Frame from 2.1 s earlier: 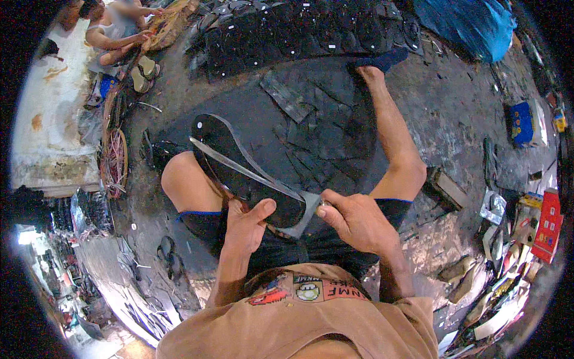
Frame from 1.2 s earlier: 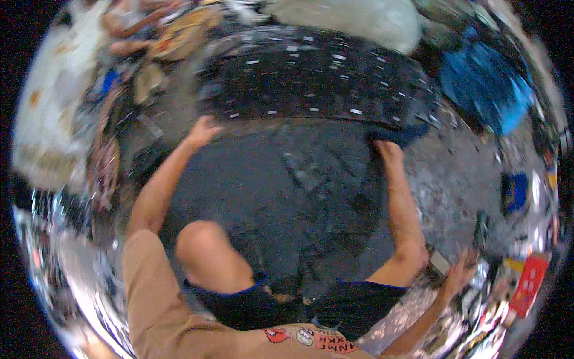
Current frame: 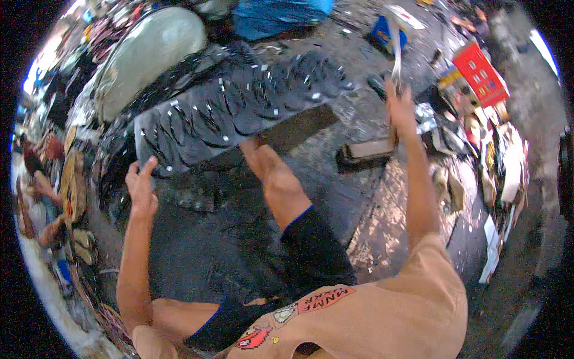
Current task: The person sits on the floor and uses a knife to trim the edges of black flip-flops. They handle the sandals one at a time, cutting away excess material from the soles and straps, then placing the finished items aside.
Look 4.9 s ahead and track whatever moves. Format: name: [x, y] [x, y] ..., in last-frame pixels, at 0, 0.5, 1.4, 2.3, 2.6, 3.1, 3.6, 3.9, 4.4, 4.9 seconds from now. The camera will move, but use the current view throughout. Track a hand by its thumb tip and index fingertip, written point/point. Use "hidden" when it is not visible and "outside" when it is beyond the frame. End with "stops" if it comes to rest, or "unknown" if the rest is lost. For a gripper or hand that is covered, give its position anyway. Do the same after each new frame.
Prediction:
long knife: [396, 72] [366, 151] [391, 163] [277, 202] [247, 234] [244, 224] [203, 196] [181, 178] [138, 194] [251, 285]
rubber sheet of black flip-flops: [238, 109] [305, 120] [285, 123] [254, 159] [258, 160] [257, 163] [258, 161] [268, 150] stops
black flip-flop: [157, 144] [237, 112] [209, 142] [199, 214] [200, 214] [200, 215] [201, 215] [183, 252] [220, 302] [225, 336]
black flip-flop: [179, 133] [247, 120] [228, 138] [220, 193] [222, 193] [223, 195] [225, 197] [237, 201] stops
black flip-flop: [202, 124] [262, 124] [250, 132] [239, 171] [243, 172] [243, 174] [244, 176] [250, 176] stops
left hand: [153, 159]/[146, 158] [263, 121]/[221, 111] [228, 149]/[226, 146] [213, 223]/[226, 233] [213, 221]/[221, 227] [215, 224]/[224, 233] [214, 228]/[224, 237] [214, 286]/[212, 280] [190, 283]/[185, 269] [193, 313]/[197, 300]
right hand: [383, 83]/[390, 87] [374, 170]/[373, 170] [392, 193]/[395, 180] [291, 236]/[292, 238] [262, 255]/[270, 253] [240, 227]/[245, 226] [220, 231]/[217, 219] [183, 193]/[182, 202] [196, 276]/[192, 245] [296, 295]/[298, 285]

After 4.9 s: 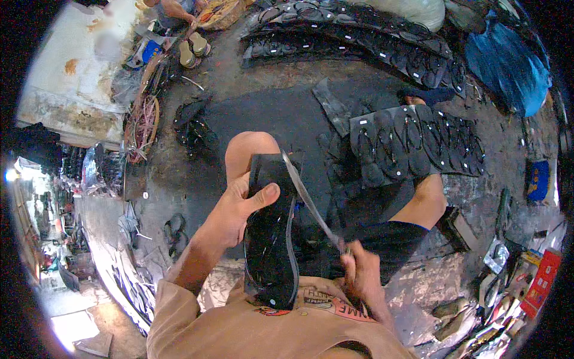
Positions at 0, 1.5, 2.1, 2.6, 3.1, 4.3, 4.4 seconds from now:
long knife: [316, 212] [351, 186] [304, 180] [265, 64] [362, 89] [322, 142] [321, 143]
black flip-flop: [272, 232] [302, 144] [295, 172] [271, 164] [308, 188] [241, 138] [249, 114]
left hand: [278, 185]/[284, 177] [318, 151]/[314, 144] [312, 199]/[305, 191] [283, 204]/[287, 188] [294, 177]/[289, 156] [271, 160]/[276, 151] [255, 145]/[261, 135]
right hand: [339, 257]/[346, 251] [363, 229]/[367, 227] [339, 221]/[342, 213] [311, 92]/[315, 90] [329, 154]/[331, 146] [322, 151]/[315, 159] [333, 155]/[325, 163]

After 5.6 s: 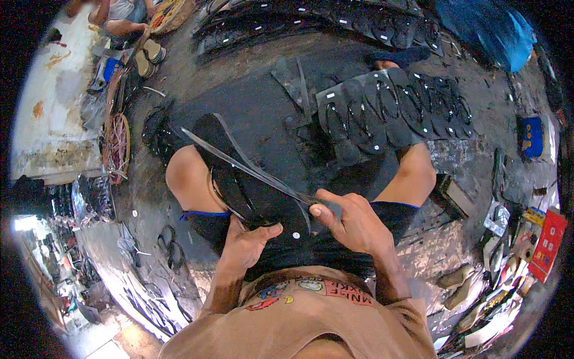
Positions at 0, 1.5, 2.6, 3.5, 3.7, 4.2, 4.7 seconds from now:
long knife: [269, 181] [329, 153] [320, 138] [335, 198] [294, 228] [239, 163] [310, 65]
rubber sheet of black flip-flops: [393, 110] [376, 106] [378, 108] [392, 113] stops
black flip-flop: [337, 127] [308, 104] [310, 111] [246, 239] [244, 251] [247, 233] [209, 130]
black flip-flop: [362, 117] [342, 100] [342, 108] [342, 125] stops
left hand: [278, 228]/[266, 189] [312, 108]/[307, 115] [318, 119]/[315, 124] [235, 178]/[242, 164] [233, 198]/[242, 181] [254, 201]/[252, 182] [213, 133]/[236, 108]
right hand: [314, 209]/[319, 202] [329, 190]/[331, 199] [325, 135]/[334, 130] [326, 217]/[326, 200] [326, 276]/[330, 269] [296, 189]/[296, 170] [330, 157]/[330, 109]

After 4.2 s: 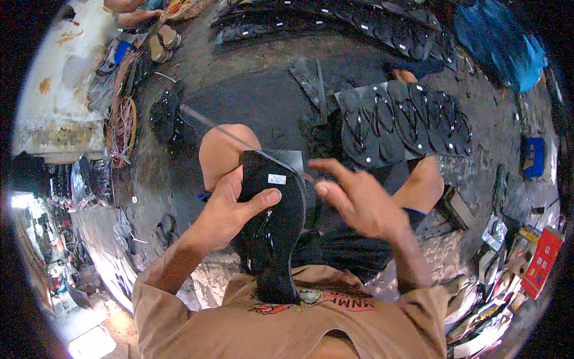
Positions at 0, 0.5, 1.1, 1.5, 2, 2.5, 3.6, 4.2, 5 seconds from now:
long knife: [265, 155] [355, 67] [347, 160] [301, 153] [284, 167] [322, 59] [252, 155] [339, 191] [346, 200]
black flip-flop: [274, 226] [256, 111] [295, 150] [271, 165] [265, 178] [291, 187] [275, 232] [270, 146] [279, 181]
left hand: [282, 194]/[278, 176] [254, 120]/[277, 98] [321, 151]/[308, 137] [297, 179]/[283, 165] [285, 205]/[279, 181] [285, 210]/[277, 191] [287, 187]/[281, 166] [282, 145]/[291, 136] [313, 239]/[304, 192]
right hand: [321, 186]/[320, 167] [365, 157]/[366, 112] [370, 218]/[371, 215] [336, 198]/[336, 190] [324, 210]/[327, 203] [303, 113]/[303, 115] [315, 162]/[310, 158] [359, 249]/[354, 238] [362, 205]/[359, 205]

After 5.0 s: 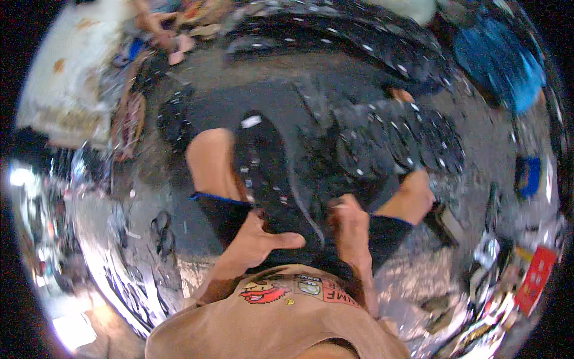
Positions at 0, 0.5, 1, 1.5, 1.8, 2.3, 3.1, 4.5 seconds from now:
long knife: [335, 205] [471, 226] [351, 185] [338, 165] [331, 157] [335, 105] [294, 205] [333, 176]
rubber sheet of black flip-flops: [399, 139] [399, 139] [392, 128] [391, 131] [389, 133] [401, 141] stops
black flip-flop: [352, 144] [352, 144] [328, 111] [333, 118] [332, 120] [326, 145] [254, 224] [269, 112]
left hand: [301, 236]/[296, 192] [364, 160]/[340, 153] [331, 127]/[315, 129] [338, 134]/[323, 131] [336, 136]/[324, 131] [314, 167]/[300, 152] [245, 155]/[262, 165] [280, 113]/[287, 108]
right hand: [350, 209]/[348, 211] [456, 240]/[438, 232] [352, 208]/[352, 213] [337, 175]/[339, 185] [331, 163]/[335, 157] [316, 114]/[317, 114] [320, 254]/[323, 247] [344, 220]/[343, 217]

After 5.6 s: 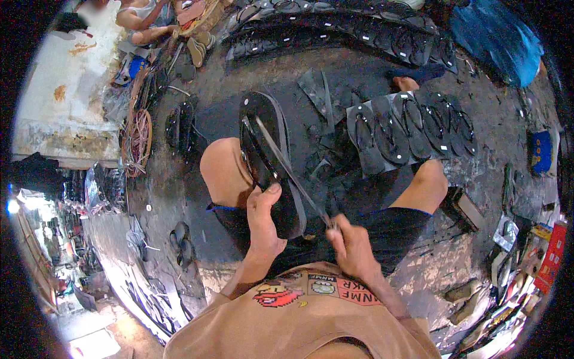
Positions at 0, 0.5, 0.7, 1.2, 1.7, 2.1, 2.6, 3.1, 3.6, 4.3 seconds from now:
long knife: [300, 188] [347, 99] [352, 82] [315, 235] [268, 173] [227, 145] [382, 122] [341, 193] [387, 194] [439, 194]
black flip-flop: [272, 164] [283, 172] [302, 176] [277, 237] [281, 231] [274, 226] [245, 148] [282, 173] [285, 179] hidden
left hand: [272, 184]/[275, 182] [288, 203]/[286, 193] [286, 191]/[282, 172] [260, 183]/[271, 177] [281, 195]/[281, 191] [270, 184]/[275, 175] [270, 161]/[264, 147] [303, 196]/[298, 185] [299, 229]/[290, 195] [369, 137]/[360, 140]
right hand: [329, 229]/[334, 225] [330, 109]/[325, 118] [322, 135]/[322, 129] [349, 284]/[350, 274] [321, 198]/[317, 186] [279, 158]/[272, 154] [375, 182]/[364, 178] [364, 236]/[371, 234] [327, 176]/[324, 183] [421, 208]/[418, 206]

